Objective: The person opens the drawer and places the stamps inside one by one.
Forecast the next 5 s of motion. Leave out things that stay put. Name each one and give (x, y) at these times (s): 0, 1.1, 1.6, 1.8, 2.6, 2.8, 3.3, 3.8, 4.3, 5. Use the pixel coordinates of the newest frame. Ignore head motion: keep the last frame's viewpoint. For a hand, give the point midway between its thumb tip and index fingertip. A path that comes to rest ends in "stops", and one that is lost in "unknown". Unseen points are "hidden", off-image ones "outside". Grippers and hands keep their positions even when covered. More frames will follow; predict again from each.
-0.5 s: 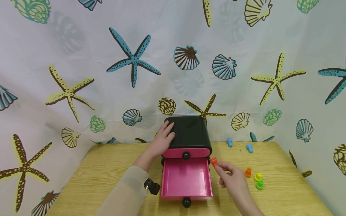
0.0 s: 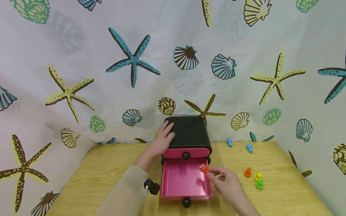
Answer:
red stamp: (204, 169) (196, 178) (198, 193) stops
right hand: (194, 166) (187, 173) (188, 171) (192, 168) (211, 142) (214, 138) (216, 136) (216, 136) (216, 136) (215, 143)

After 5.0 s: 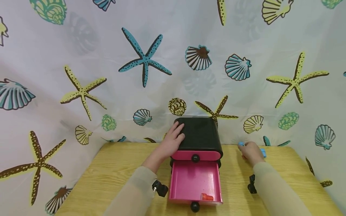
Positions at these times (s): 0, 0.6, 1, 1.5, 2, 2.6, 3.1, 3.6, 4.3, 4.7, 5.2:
blue stamp: (242, 145) (240, 145) (241, 145) (237, 140) (233, 141) (231, 147) (228, 159) (218, 174) (211, 180) (211, 180) (213, 193)
right hand: (225, 145) (225, 147) (225, 147) (222, 142) (219, 142) (218, 147) (215, 158) (208, 170) (202, 176) stops

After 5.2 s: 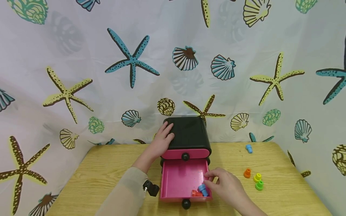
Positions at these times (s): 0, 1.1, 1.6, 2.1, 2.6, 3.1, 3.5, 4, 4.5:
right hand: (192, 172) (209, 154) (219, 144) (227, 140) (233, 139) (236, 141) (238, 143) (238, 145) (237, 146)

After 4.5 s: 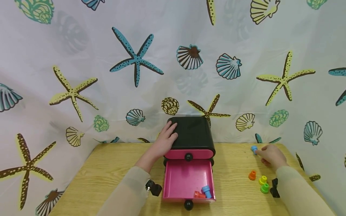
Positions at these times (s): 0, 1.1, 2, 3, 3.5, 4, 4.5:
blue stamp: (255, 150) (254, 149) (250, 145) (251, 145) (249, 146) (248, 147) (247, 150)
right hand: (242, 147) (240, 151) (237, 148) (237, 145) (235, 145) (233, 147) (232, 149)

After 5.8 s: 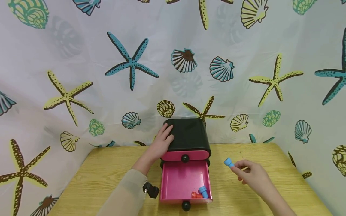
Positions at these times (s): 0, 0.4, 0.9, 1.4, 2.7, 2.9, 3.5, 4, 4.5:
blue stamp: (229, 163) (223, 167) (213, 172) (201, 175) (196, 188) stops
right hand: (216, 161) (211, 164) (203, 168) (192, 172) (188, 172) (189, 172) (185, 183) (182, 189) (180, 196)

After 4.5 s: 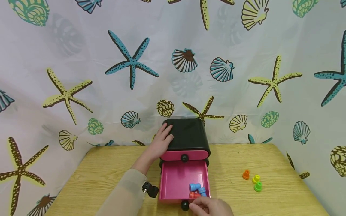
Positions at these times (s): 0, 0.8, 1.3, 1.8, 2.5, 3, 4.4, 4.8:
pink drawer with black knob: (185, 182) (185, 182) (185, 182) (185, 182) (185, 182) (186, 182) (186, 178) (187, 175)
right hand: (179, 196) (177, 202) (176, 204) (176, 202) (176, 202) (177, 202) (177, 188) (178, 182)

